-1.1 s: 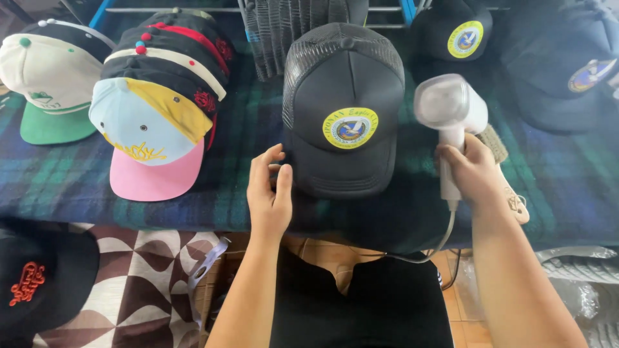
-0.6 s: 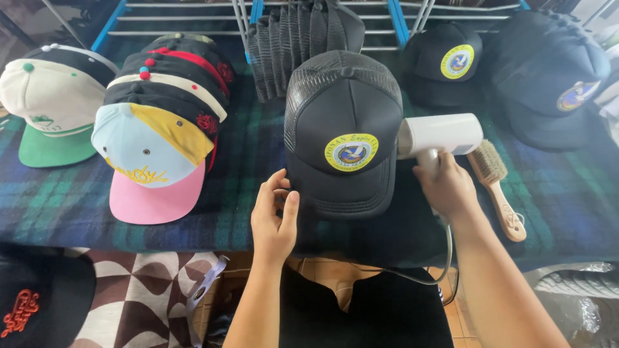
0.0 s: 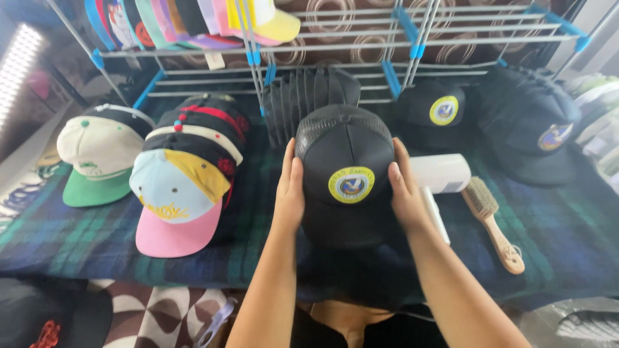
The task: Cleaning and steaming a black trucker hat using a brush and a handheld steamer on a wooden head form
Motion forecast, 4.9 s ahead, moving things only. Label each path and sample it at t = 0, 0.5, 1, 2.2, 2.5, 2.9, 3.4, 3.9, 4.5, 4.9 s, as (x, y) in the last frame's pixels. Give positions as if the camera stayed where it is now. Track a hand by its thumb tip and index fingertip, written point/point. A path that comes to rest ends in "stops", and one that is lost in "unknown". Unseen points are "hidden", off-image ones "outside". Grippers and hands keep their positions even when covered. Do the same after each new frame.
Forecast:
black trucker hat with round yellow logo: (346, 174) (351, 98) (345, 99) (344, 132) (347, 137) (349, 137) (346, 131) (350, 106) (353, 81) (356, 76)
left hand: (295, 158)/(289, 139) (294, 98)/(276, 54) (289, 90)/(280, 58) (273, 109)/(286, 113) (253, 113)/(272, 114) (279, 142)/(303, 110) (260, 124)/(290, 104) (258, 106)/(298, 82) (307, 128)/(308, 100) (321, 140)/(319, 104)
right hand: (394, 163)/(395, 138) (425, 103)/(414, 58) (410, 83)/(402, 57) (421, 93)/(414, 95) (424, 96)/(418, 101) (424, 73)/(412, 77) (443, 105)/(378, 81) (430, 93)/(387, 74) (409, 94)/(386, 81) (408, 95)/(390, 77)

